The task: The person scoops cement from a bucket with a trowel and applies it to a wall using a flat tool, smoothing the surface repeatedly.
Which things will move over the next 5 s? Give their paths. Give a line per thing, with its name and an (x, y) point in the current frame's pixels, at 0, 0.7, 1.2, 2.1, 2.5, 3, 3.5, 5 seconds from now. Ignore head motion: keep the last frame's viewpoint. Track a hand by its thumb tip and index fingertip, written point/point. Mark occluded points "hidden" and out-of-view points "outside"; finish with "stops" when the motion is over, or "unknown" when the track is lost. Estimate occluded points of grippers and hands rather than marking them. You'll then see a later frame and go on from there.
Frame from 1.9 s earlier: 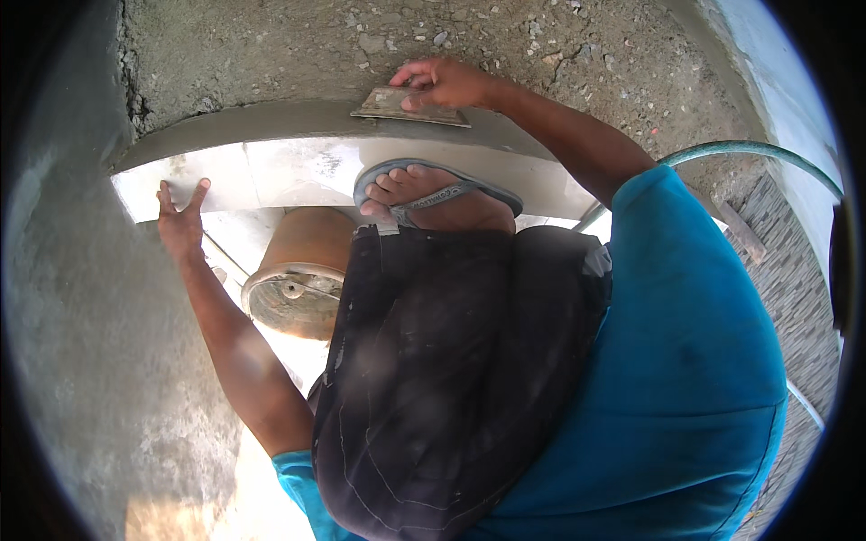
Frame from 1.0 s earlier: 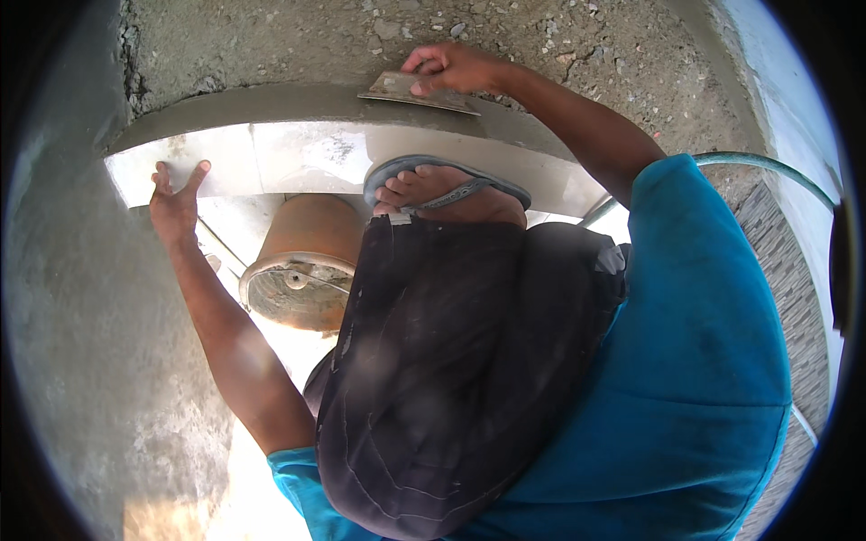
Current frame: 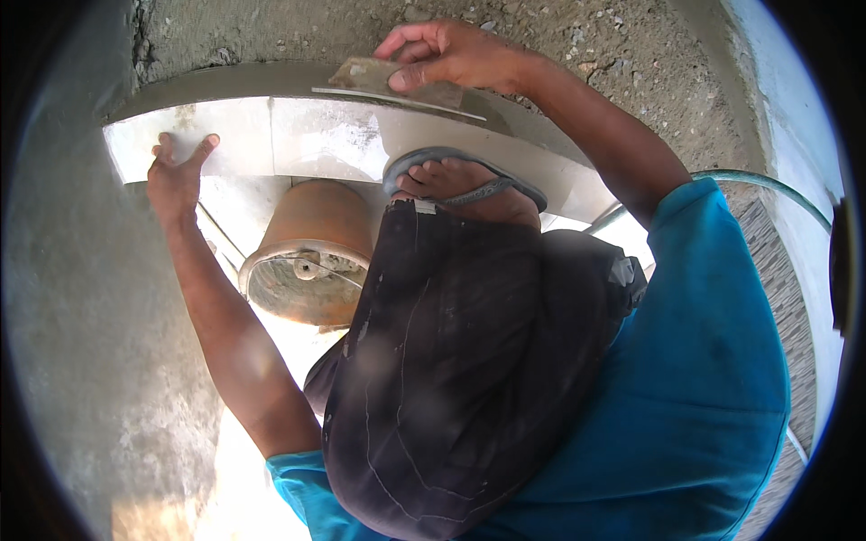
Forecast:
rectangular plastering float: (398, 88) (372, 59) (338, 84) (132, 93) (118, 109) (152, 93) (183, 87) (207, 82)
left hand: (217, 138)/(163, 137) (218, 138)/(163, 139) (217, 139)/(163, 139) (234, 135)/(177, 134) (232, 135)/(174, 133) stops
right hand: (396, 89)/(385, 65) (360, 59)/(356, 39) (326, 91)/(325, 66) (136, 82)/(116, 91) (138, 80)/(119, 88) (166, 75)/(143, 82) (194, 76)/(169, 82) (221, 70)/(194, 76)

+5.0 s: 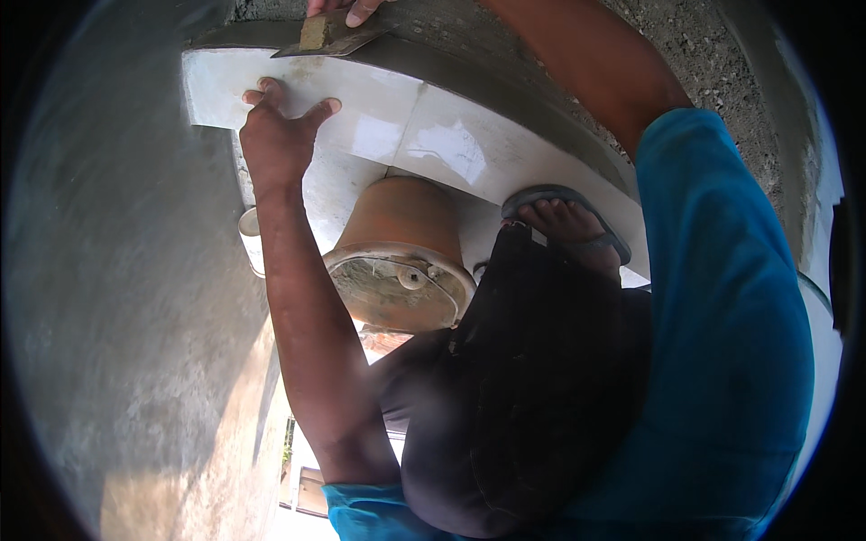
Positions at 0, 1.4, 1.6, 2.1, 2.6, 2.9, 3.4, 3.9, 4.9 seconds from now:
rectangular plastering float: (327, 38) (649, 165) (635, 163) (651, 211) (615, 165) (594, 165) (608, 182) (609, 168) (554, 111)
left hand: (339, 104)/(269, 90) (309, 103)/(246, 85) (308, 101)/(245, 85) (307, 98)/(245, 83) (308, 100)/(247, 82) (309, 98)/(247, 82) (308, 100)/(245, 82) (314, 100)/(249, 82) (317, 102)/(248, 84)
right hand: (350, 30)/(311, 26) (648, 167)/(629, 144) (635, 163)/(622, 139) (658, 210)/(644, 181) (618, 158)/(612, 146) (600, 166)/(587, 143) (620, 186)/(600, 154) (601, 143)/(621, 155) (558, 106)/(547, 89)

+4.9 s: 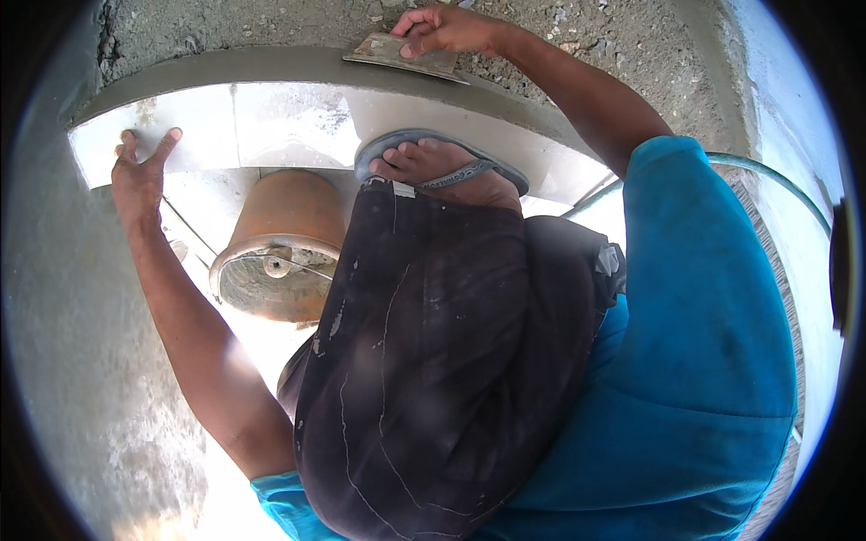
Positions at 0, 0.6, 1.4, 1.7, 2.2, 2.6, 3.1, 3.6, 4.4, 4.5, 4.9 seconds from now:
rectangular plastering float: (405, 60) (410, 62) (374, 76) (356, 39) (363, 50) (397, 70) (464, 78) (463, 42) (244, 430) (261, 438) (287, 401)
wooden-handled masonry trowel: (277, 264) (277, 264) (277, 264) (277, 264) (277, 264) (277, 264) (277, 264) (277, 264) (277, 264) (268, 268) (261, 288)
right hand: (404, 53)/(394, 42) (410, 53)/(398, 46) (376, 62)/(365, 54) (353, 35)/(347, 26) (366, 48)/(349, 40) (400, 58)/(388, 48) (462, 73)/(454, 61) (486, 48)/(454, 11) (259, 302)/(230, 297) (290, 252)/(267, 250) (263, 293)/(245, 268)

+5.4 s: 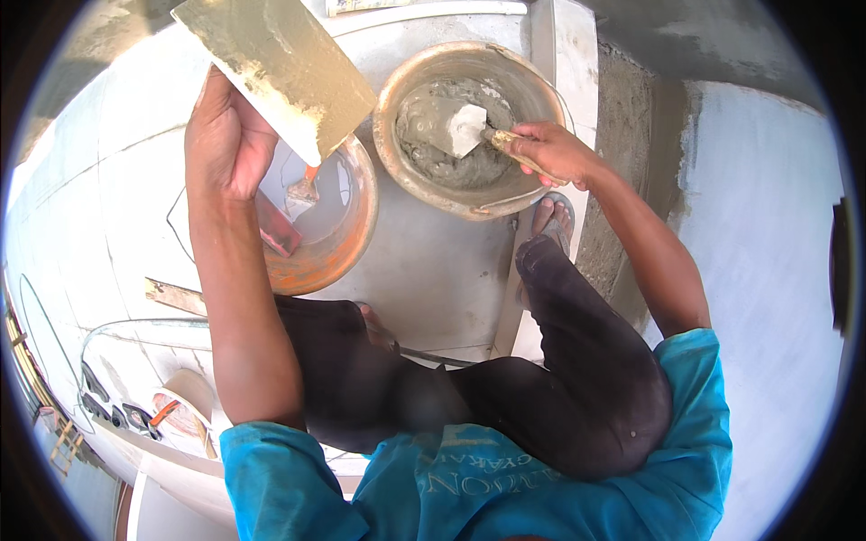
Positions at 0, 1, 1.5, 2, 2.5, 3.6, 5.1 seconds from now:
rectangular plastering float: (277, 70) (484, 105) (490, 106) (498, 132) (433, 56) (693, 335) (545, 317)
wooden-handled masonry trowel: (480, 133) (553, 140) (596, 191) (549, 113) (530, 141) stops
left hand: (225, 63)/(253, 42) (441, 64)/(491, 49) (426, 62)/(484, 43) (450, 82)/(517, 63) (335, 50)/(412, 7) (585, 228)/(583, 206) (526, 205)/(552, 140)
right hand: (506, 147)/(507, 152) (593, 183)/(618, 174) (609, 229)/(633, 223) (675, 212)/(609, 189) (586, 181)/(588, 146) (697, 362)/(706, 340) (553, 315)/(541, 305)

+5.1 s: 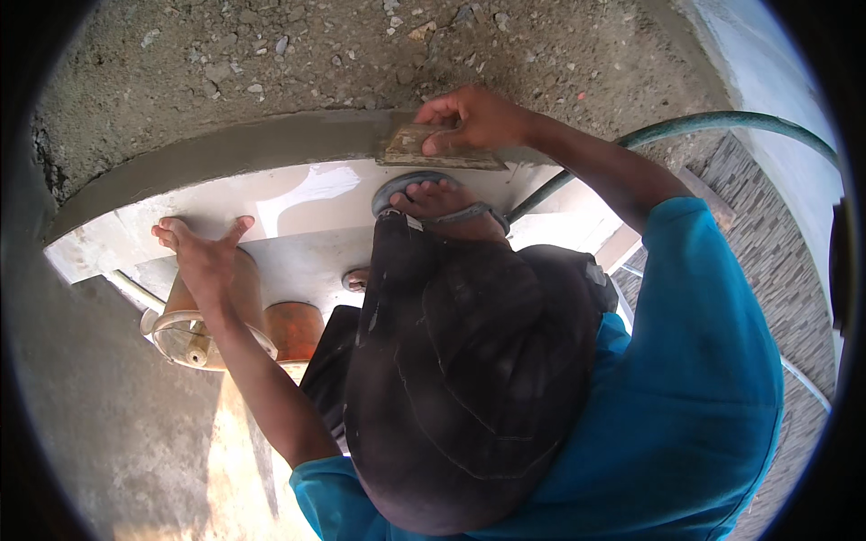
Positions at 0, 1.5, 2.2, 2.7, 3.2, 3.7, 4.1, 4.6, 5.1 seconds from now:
rectangular plastering float: (436, 149) (397, 141) (436, 123) (353, 131) (382, 120) (479, 129) (398, 124) (259, 169) (309, 110)
right hand: (429, 152)/(420, 131) (384, 143)/(378, 123) (412, 106)/(433, 109) (328, 121)/(349, 107) (360, 118)/(366, 101) (446, 109)/(466, 109) (377, 113)/(404, 110) (239, 154)/(257, 133) (289, 106)/(293, 94)

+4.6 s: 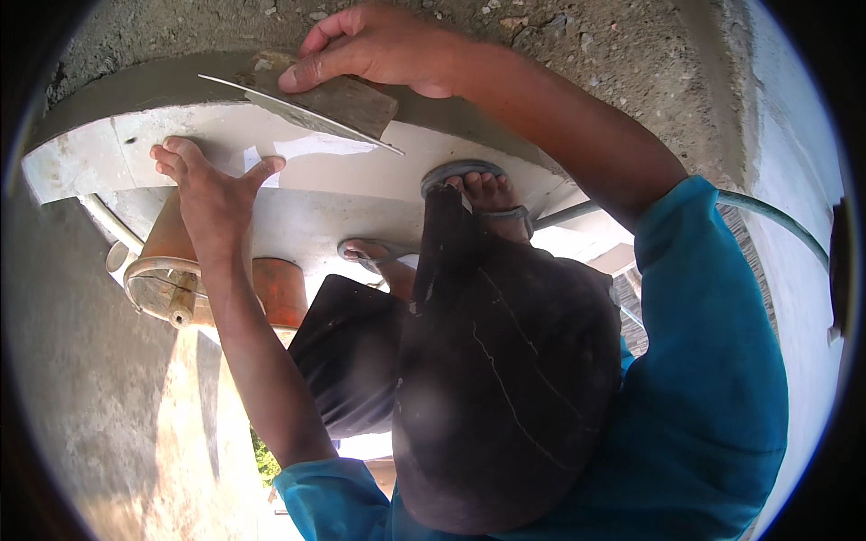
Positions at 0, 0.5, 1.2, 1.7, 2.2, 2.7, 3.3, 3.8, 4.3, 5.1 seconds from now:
rectangular plastering float: (311, 105) (370, 59) (354, 51) (323, 113) (413, 84) (487, 110) (496, 91) (511, 136) (549, 126) (566, 133)
right hand: (299, 81)/(317, 64) (354, 47)/(355, 36) (335, 37)/(336, 27) (317, 91)/(310, 73) (400, 78)/(392, 66) (482, 102)/(472, 83) (489, 89)/(481, 74) (512, 139)/(495, 121) (539, 122)/(532, 104) (561, 117)/(565, 121)

